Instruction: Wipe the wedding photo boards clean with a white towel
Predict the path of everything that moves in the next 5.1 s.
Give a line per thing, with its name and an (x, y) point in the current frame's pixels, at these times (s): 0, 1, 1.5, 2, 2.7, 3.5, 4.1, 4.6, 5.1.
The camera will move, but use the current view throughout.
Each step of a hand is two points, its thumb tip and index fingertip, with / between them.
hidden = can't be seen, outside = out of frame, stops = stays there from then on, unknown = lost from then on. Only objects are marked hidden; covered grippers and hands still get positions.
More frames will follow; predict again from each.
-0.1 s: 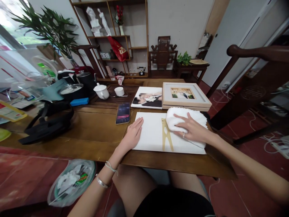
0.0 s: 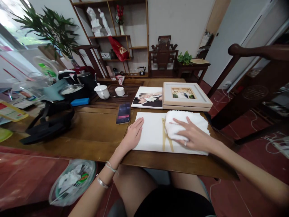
white towel: (186, 127) (189, 131) (196, 146) (190, 133) (184, 137) (158, 137) (180, 128) (170, 133) (182, 131)
left hand: (142, 127)/(146, 120) (142, 127)/(146, 120) (142, 127)/(146, 120) (142, 127)/(146, 120) (142, 127)/(146, 120) (138, 126)/(141, 119) (136, 124)/(136, 128) (132, 123)/(136, 127) (139, 123)/(141, 126)
right hand: (178, 141)/(173, 138) (183, 144)/(182, 143) (190, 158)/(188, 158) (183, 144)/(182, 145) (172, 146)/(169, 145) (152, 156)/(147, 151) (165, 132)/(161, 129) (171, 151)/(166, 149) (177, 158)/(176, 147)

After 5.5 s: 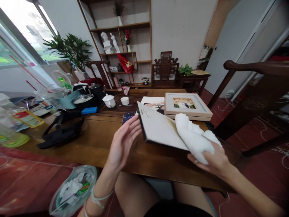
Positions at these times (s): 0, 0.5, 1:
white towel: (196, 139) (224, 145) hidden
large wedding photo board with white back: (168, 130) (184, 126) (167, 152)
left hand: (132, 123)/(139, 116) (154, 160)/(149, 145) (152, 180)/(154, 162)
right hand: (189, 155)/(195, 159) (203, 135)/(205, 129) unknown

